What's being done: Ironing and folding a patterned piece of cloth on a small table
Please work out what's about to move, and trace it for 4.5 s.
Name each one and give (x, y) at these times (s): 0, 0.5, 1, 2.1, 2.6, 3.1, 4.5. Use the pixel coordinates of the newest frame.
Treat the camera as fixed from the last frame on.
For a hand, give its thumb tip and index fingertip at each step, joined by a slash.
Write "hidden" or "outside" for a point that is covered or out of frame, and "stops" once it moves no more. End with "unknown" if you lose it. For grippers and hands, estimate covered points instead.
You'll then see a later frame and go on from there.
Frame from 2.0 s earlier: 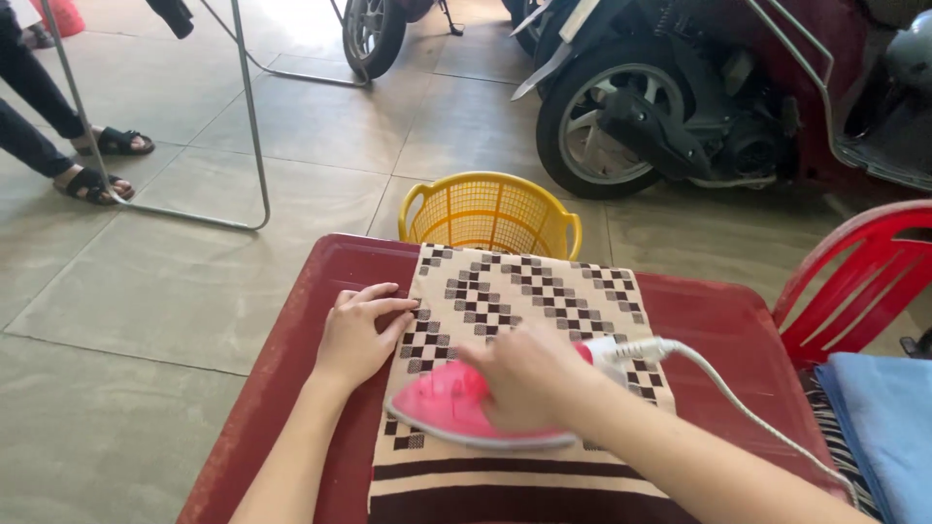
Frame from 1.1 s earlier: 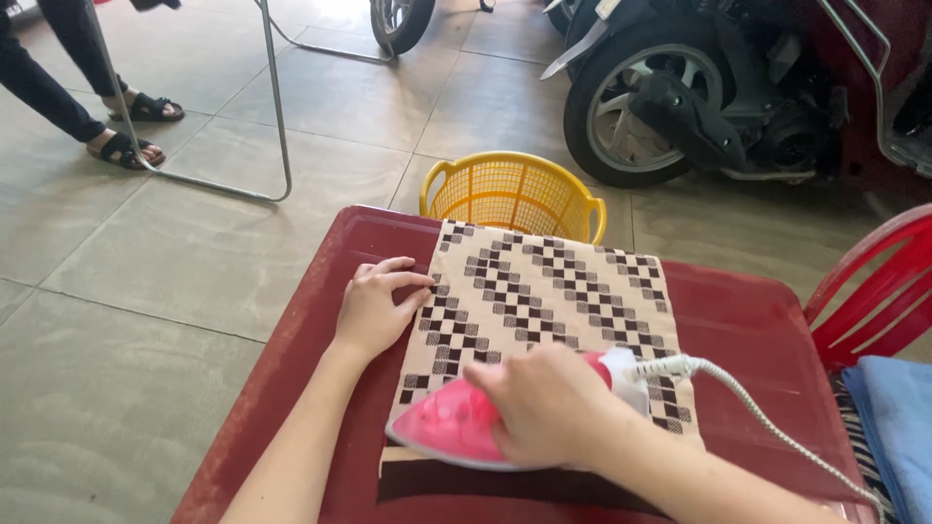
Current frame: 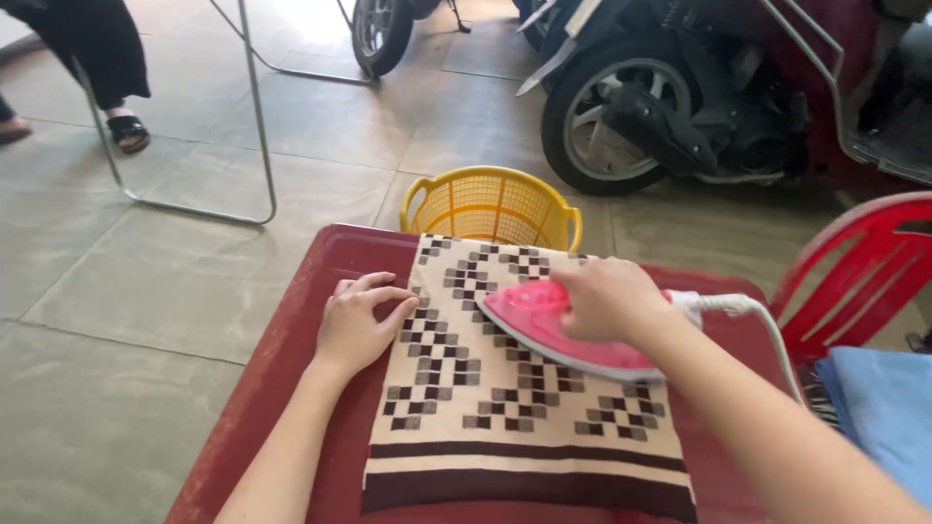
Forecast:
pink and white iron: (580, 327) (578, 347) (583, 372) (643, 363) (680, 418) (714, 433) (587, 467)
left hand: (414, 305)/(411, 298) (428, 320)/(413, 291) stops
right hand: (573, 317)/(564, 287) (568, 342)/(564, 311) (574, 363)/(563, 327) (630, 369)/(606, 321) (673, 427)/(648, 382) (699, 431)/(680, 401) (577, 470)/(570, 444)

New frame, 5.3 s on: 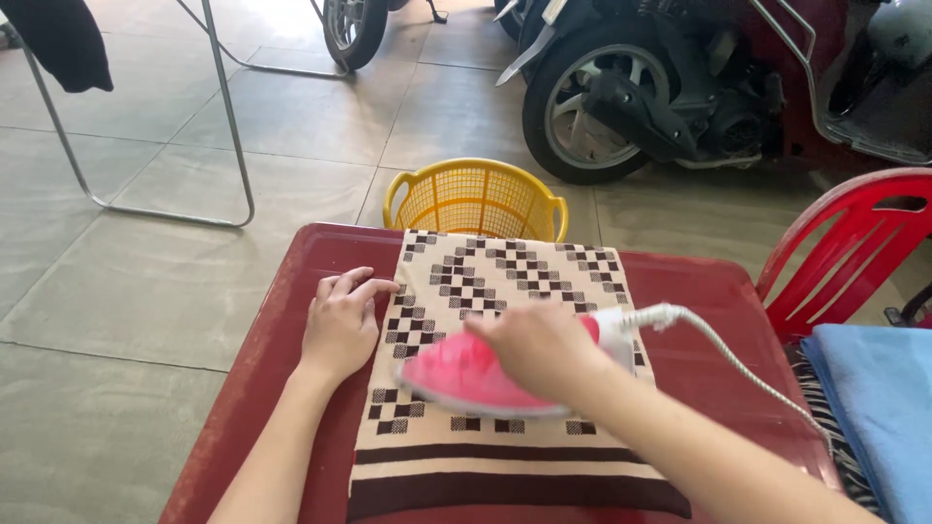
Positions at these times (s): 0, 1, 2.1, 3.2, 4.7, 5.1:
pink and white iron: (513, 367) (491, 410) (894, 390) (856, 412) stops
left hand: (367, 307)/(394, 290) (390, 299)/(394, 288) (405, 327)/(389, 292) (406, 324)/(391, 293) (395, 311)/(391, 312) (393, 308)/(390, 312)
right hand: (513, 341)/(473, 325) (478, 372)/(460, 365) (926, 389)/outside (785, 465)/(774, 449) (611, 317)/(608, 315) (616, 312)/(609, 305)

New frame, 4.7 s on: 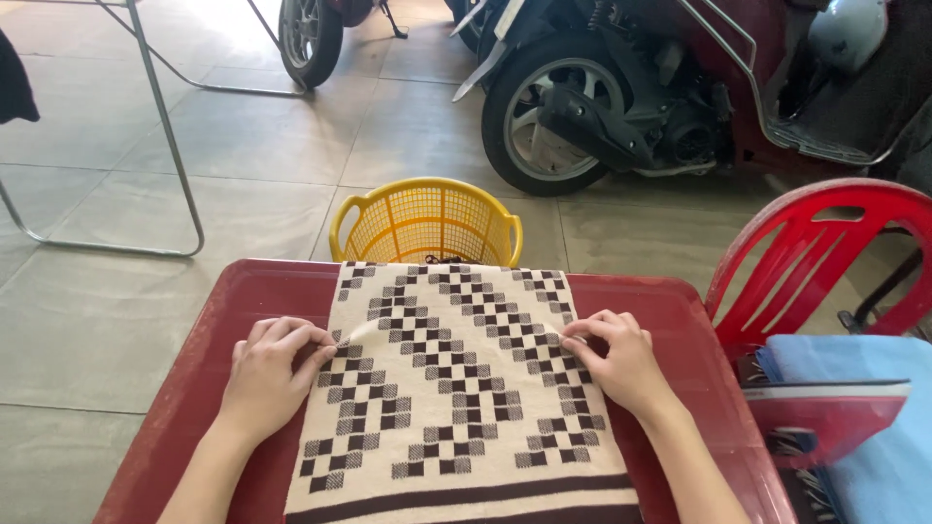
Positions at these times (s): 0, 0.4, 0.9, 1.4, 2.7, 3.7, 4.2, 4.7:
cream and brown checkered cloth: (456, 390) (456, 389) (454, 362) (448, 342) (457, 358) (466, 352) (465, 352) (464, 345)
left hand: (332, 351)/(331, 352) (330, 348)/(329, 352) (296, 320)/(302, 331) (247, 288)/(269, 290) (460, 435)/(453, 411) (321, 382)/(293, 429) (337, 441)/(324, 460) (322, 424)/(324, 426)
right hand: (563, 343)/(560, 341) (568, 338)/(561, 330) (606, 311)/(595, 310) (663, 291)/(653, 311) (531, 430)/(533, 417) (613, 390)/(617, 421) (599, 401)/(604, 424) (621, 396)/(628, 394)

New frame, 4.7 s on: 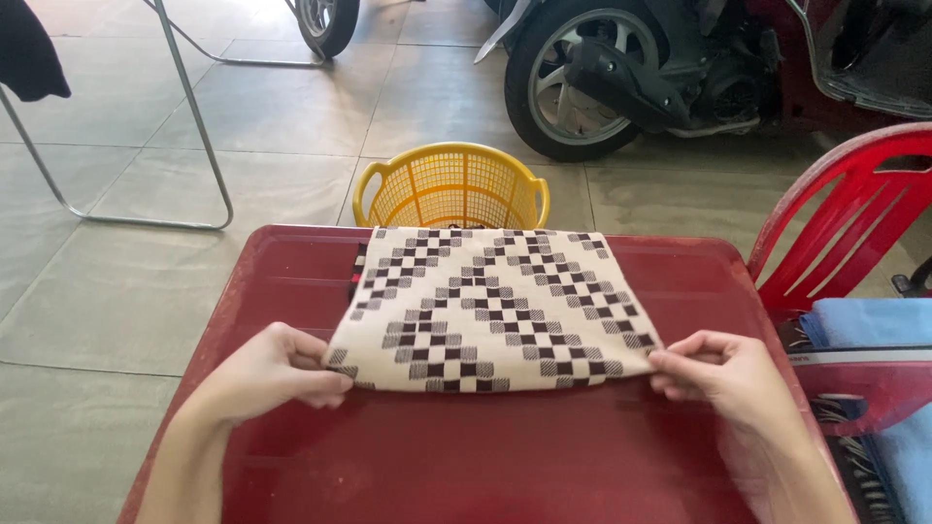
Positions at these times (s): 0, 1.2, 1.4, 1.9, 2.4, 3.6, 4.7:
left hand: (352, 386)/(354, 388) (368, 391)/(339, 413) (365, 384)/(330, 409) (437, 349)/(438, 341) (609, 424)/(615, 350) (441, 365)/(447, 365) (432, 392)/(425, 418)
right hand: (655, 363)/(662, 361) (619, 379)/(623, 392) (627, 356)/(635, 381) (620, 353)/(660, 391) (639, 369)/(671, 379) (521, 410)/(516, 379) (501, 422)/(493, 426)

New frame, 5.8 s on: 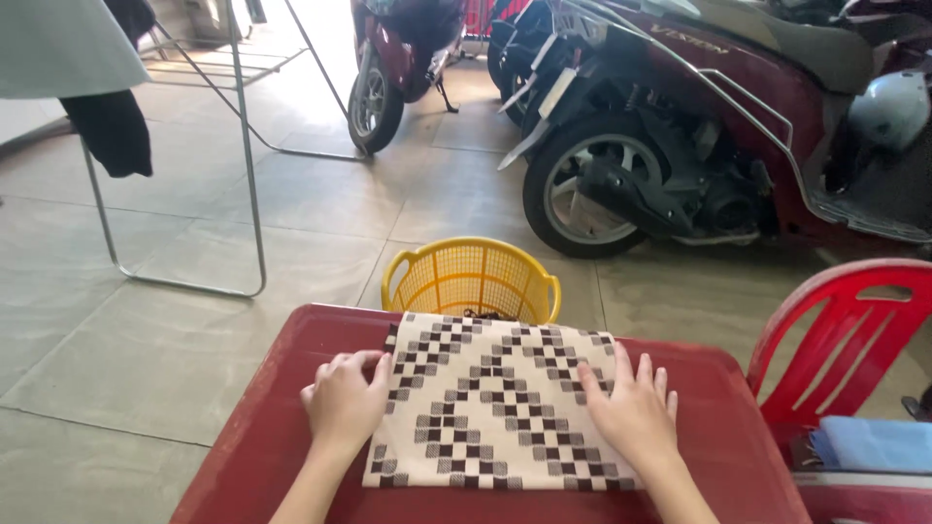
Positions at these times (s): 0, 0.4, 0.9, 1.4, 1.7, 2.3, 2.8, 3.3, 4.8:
cream and brown checkered cloth: (502, 403) (503, 405) (489, 398) (486, 397) (480, 393) (480, 388) (479, 389) (480, 388) (494, 399)
left hand: (387, 357)/(383, 359) (417, 329)/(408, 345) (385, 325)/(377, 342) (381, 334)/(375, 340) (370, 327)/(371, 338) (366, 327)/(356, 338) (374, 363)/(358, 368) (350, 375)/(348, 385) (406, 436)/(389, 385)
right hand: (583, 361)/(620, 341) (593, 355)/(634, 338) (603, 359)/(609, 371) (583, 365)/(597, 371) (583, 359)/(585, 363) (592, 361)/(616, 344) (492, 398)/(510, 354) (490, 400)/(509, 353) (522, 448)/(530, 384)

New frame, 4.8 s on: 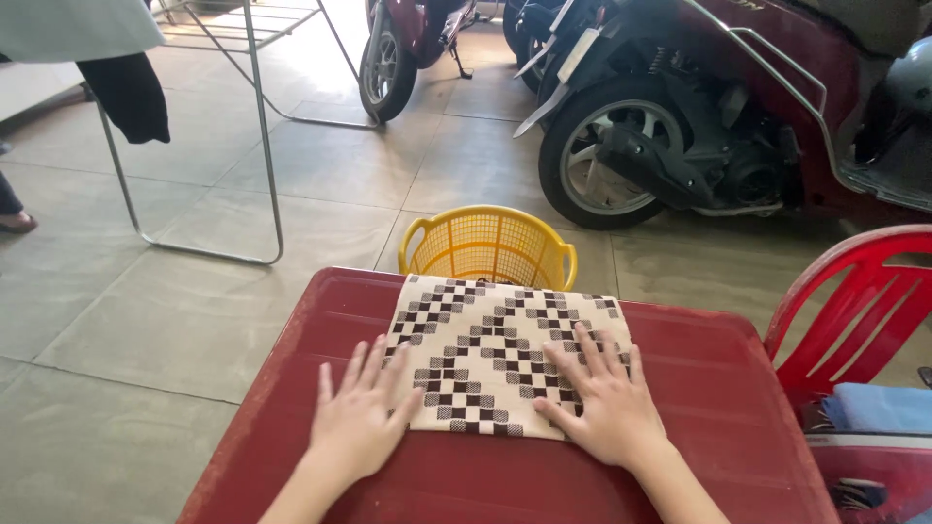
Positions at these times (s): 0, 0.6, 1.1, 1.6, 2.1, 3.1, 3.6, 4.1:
pink and white iron: (875, 470) (875, 470) (875, 470) (876, 452) (613, 356) (600, 341) (577, 334) (538, 320)
left hand: (423, 388)/(406, 341) (527, 430)/(538, 388) (643, 449)/(650, 409) (443, 362)/(437, 323) (421, 364)/(423, 326) (415, 363)/(419, 326) (409, 365)/(405, 323) (421, 360)/(385, 321)
right hand: (535, 403)/(543, 344) (592, 438)/(607, 379) (897, 495)/outside (882, 445)/(886, 445) (561, 316)/(614, 349) (537, 314)/(595, 334) (517, 312)/(571, 330) (466, 273)/(521, 300)

